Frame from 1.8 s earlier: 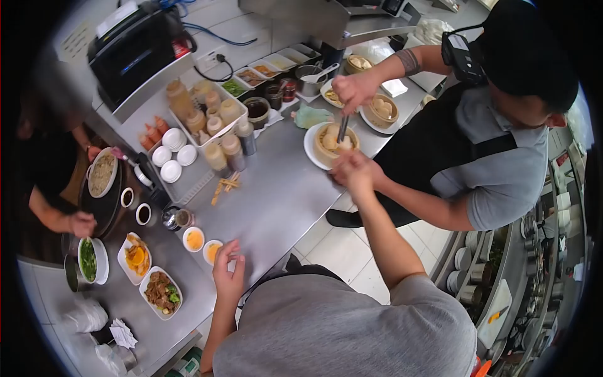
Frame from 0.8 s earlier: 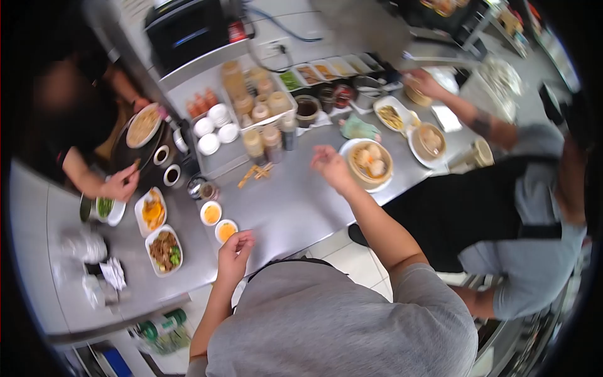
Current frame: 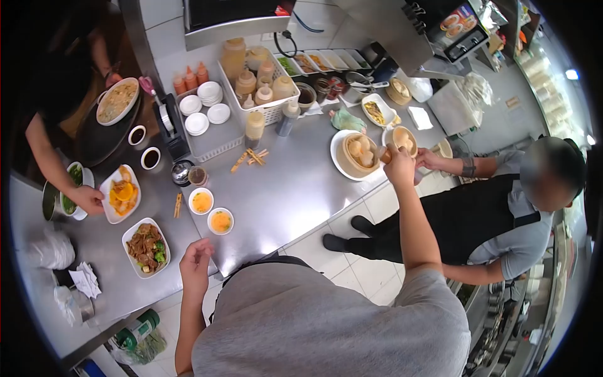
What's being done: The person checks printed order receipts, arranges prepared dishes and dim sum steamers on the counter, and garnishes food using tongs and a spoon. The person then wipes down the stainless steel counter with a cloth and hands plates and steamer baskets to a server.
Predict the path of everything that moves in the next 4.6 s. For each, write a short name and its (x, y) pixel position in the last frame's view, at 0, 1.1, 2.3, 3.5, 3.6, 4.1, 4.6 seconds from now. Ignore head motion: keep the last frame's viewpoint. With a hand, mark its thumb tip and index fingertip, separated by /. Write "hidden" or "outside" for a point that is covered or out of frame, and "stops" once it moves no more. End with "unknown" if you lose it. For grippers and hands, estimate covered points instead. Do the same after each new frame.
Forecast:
bamboo dumpling steamer on white plate: (358, 153) (358, 153) (358, 153) (320, 202) (312, 203) (229, 241) (159, 270)
brown sauce squeeze bottle: (386, 155) (434, 160) (276, 129) stops
left hand: (208, 250)/(208, 242) (240, 243)/(241, 234) (237, 234)/(236, 224) (304, 191)/(295, 194) (293, 199)/(287, 203) (202, 255)/(200, 250) (146, 287)/(144, 286)
right hand: (389, 161)/(389, 145) (416, 145)/(418, 147) (334, 174)/(337, 166) (344, 224)/(341, 221) (341, 220)/(340, 218) (277, 205)/(275, 199) (238, 166)/(236, 163)

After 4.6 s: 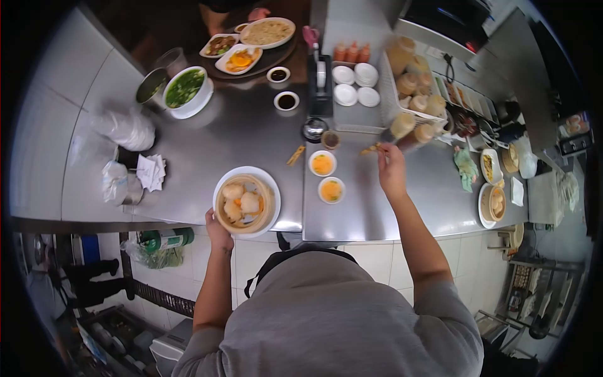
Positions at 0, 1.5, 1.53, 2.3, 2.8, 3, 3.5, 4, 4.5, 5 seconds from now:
bamboo dumpling steamer on white plate: (245, 202) (197, 180) stops
bamboo dumpling steamer on white plate: (493, 204) (493, 204) (493, 204) (493, 204) (460, 218) (447, 209) (440, 205) stops
wooden clothespin: (371, 149) (226, 161) stops
wooden clothespin: hidden hidden hidden hidden hidden hidden hidden (446, 236) (446, 247) (454, 214)
left hand: (219, 210)/(217, 207) (159, 184)/(151, 174) (163, 180)/(154, 170) (396, 223)/(398, 215) (421, 244)/(420, 239) (408, 259)/(405, 250) (379, 251)/(384, 234) (377, 256)/(384, 236) (373, 256)/(384, 232) (414, 253)/(415, 242)
right hand: (380, 152)/(379, 148) (400, 168)/(398, 161) (413, 172)/(411, 165) (487, 223)/(488, 225) (458, 241)/(460, 241) (447, 236)/(449, 234) (445, 236)/(447, 229) (458, 244)/(452, 240) (452, 256)/(451, 254) (468, 221)/(468, 221)

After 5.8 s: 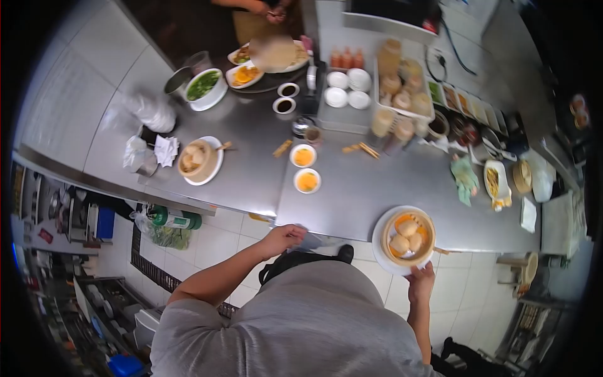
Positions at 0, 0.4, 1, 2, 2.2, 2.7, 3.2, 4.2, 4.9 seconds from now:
bamboo dumpling steamer on white plate: (199, 160) (199, 159) (185, 153) stops
bamboo dumpling steamer on white plate: (406, 238) (276, 196) (235, 171) stops
wooden clothespin: (440, 251) (325, 185) (260, 150) stops
white order receipt: hidden hidden hidden (172, 162) (186, 149) (174, 147) (155, 144) stops
white order receipt: hidden hidden hidden hidden hidden hidden hidden outside (299, 26)
left hand: (298, 238)/(303, 232) (199, 183)/(205, 181) (185, 185)/(190, 187) (134, 178)/(133, 158) (160, 162)/(157, 150) (164, 148)/(156, 145) (148, 140)/(137, 133) outside (291, 36)/(300, 20)
right hand: (412, 265)/(417, 256) (299, 216)/(302, 202) (251, 166)/(256, 169) (140, 181)/(144, 162) (187, 185)/(195, 176) (260, 120)/(271, 113) outside unknown

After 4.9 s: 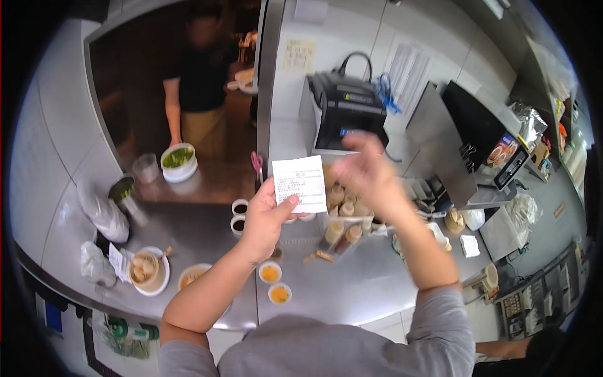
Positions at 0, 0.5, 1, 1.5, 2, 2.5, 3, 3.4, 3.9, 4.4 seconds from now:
white order receipt: (300, 185) (311, 275) (282, 253) (281, 256) (295, 234) (352, 135) outside outside outside hidden
white order receipt: hidden hidden (293, 281) (300, 275) (308, 280) (314, 284) (352, 288) (381, 302) hidden hidden
white order receipt: hidden hidden (322, 290) (310, 291) (323, 288) (327, 279) (364, 294) (391, 310) (384, 333) (410, 323)
left hand: (296, 196)/(298, 177) (296, 268)/(309, 273) (303, 264)/(296, 278) (285, 250)/(298, 244) (291, 241)/(292, 235) (324, 157)/(348, 139) outside outside unknown
right hand: (338, 171)/(349, 140) (333, 292)/(313, 283) (332, 280)/(325, 277) (323, 284)/(321, 278) (332, 284)/(330, 277) (335, 276)/(333, 269) (373, 290)/(373, 282) (399, 307)/(400, 301) (394, 335)/(398, 328) (418, 335)/(426, 327)

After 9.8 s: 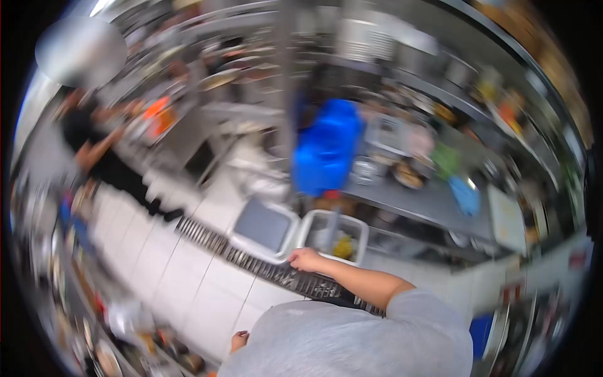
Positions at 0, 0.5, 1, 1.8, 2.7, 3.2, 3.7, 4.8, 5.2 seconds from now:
crumpled orange-stained napkin: hidden hidden hidden (57, 265) (57, 265) (57, 265) (57, 265) (55, 288) (102, 314)
left hand: (247, 334)/(245, 332) (223, 369)/(227, 368) (130, 358)/(133, 359) outside (96, 365)/(97, 372) (68, 314)/(67, 317) (66, 299)/(64, 300) (56, 284)/(55, 294) (98, 309)/(105, 314)
right hand: (294, 265)/(292, 262) (260, 277)/(264, 276) (149, 247)/(149, 245) (116, 265)/(118, 265) (93, 276)/(95, 277) (59, 287)/(57, 289) (66, 293)/(64, 292) (53, 283)/(54, 287) (87, 309)/(91, 314)

